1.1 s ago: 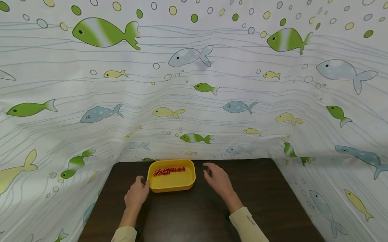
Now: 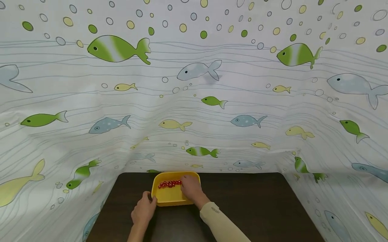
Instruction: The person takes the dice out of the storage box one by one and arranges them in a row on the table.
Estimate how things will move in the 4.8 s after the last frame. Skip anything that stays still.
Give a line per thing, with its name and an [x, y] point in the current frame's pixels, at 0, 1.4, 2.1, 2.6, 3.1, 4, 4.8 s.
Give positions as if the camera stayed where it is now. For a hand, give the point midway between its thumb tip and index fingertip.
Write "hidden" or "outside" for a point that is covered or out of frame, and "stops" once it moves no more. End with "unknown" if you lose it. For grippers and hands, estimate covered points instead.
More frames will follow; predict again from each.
right hand: [178, 185] [182, 187] [182, 189] [185, 184] [194, 175] [206, 184] [204, 188]

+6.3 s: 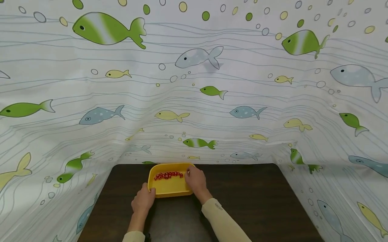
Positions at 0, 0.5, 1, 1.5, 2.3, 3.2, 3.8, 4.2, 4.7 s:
right hand: [183, 174] [178, 176] [176, 178] [174, 178] [176, 179] [176, 180] [176, 180] [176, 177] [180, 175]

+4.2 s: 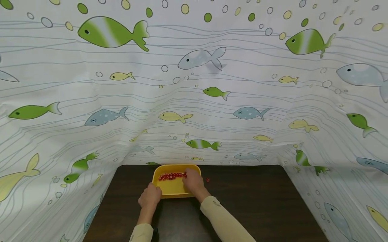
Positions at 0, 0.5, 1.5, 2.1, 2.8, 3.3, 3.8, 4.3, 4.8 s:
red die with white dots: [185, 175] [188, 172] [201, 171] [212, 173] [214, 176] [214, 177] stops
right hand: [180, 178] [184, 176] [195, 174] [206, 176] [210, 180] [209, 180] [209, 180] [207, 174] [198, 170]

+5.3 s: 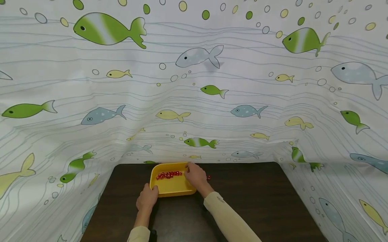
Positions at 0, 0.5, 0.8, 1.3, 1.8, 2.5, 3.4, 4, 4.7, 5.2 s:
red die with white dots: [180, 173] [180, 173] [180, 173] hidden hidden [179, 175] [182, 173] [187, 172] [201, 169] [211, 170]
right hand: [182, 172] [176, 178] [175, 178] [174, 176] [174, 176] [175, 179] [176, 176] [181, 175] [194, 171] [205, 171]

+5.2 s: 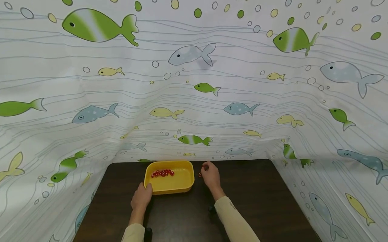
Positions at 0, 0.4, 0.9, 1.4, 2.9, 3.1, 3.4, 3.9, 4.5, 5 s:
red die with white dots: [206, 167] [211, 171] [208, 171] [207, 172] hidden hidden hidden [206, 175] stops
right hand: [199, 168] [206, 170] [204, 172] [203, 174] [198, 167] [191, 167] [184, 168] [173, 174] [170, 175] [169, 178]

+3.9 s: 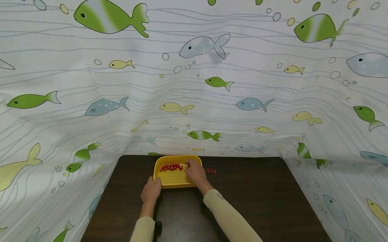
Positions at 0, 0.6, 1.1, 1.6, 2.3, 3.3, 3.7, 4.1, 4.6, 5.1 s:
red die with white dots: [181, 168] [181, 168] [181, 170] [181, 171] [182, 171] [182, 168] [186, 162] [197, 158] [210, 159] [220, 160]
right hand: [182, 168] [178, 170] [178, 172] [176, 174] [176, 175] [176, 171] [180, 166] [191, 160] [204, 160] [214, 162]

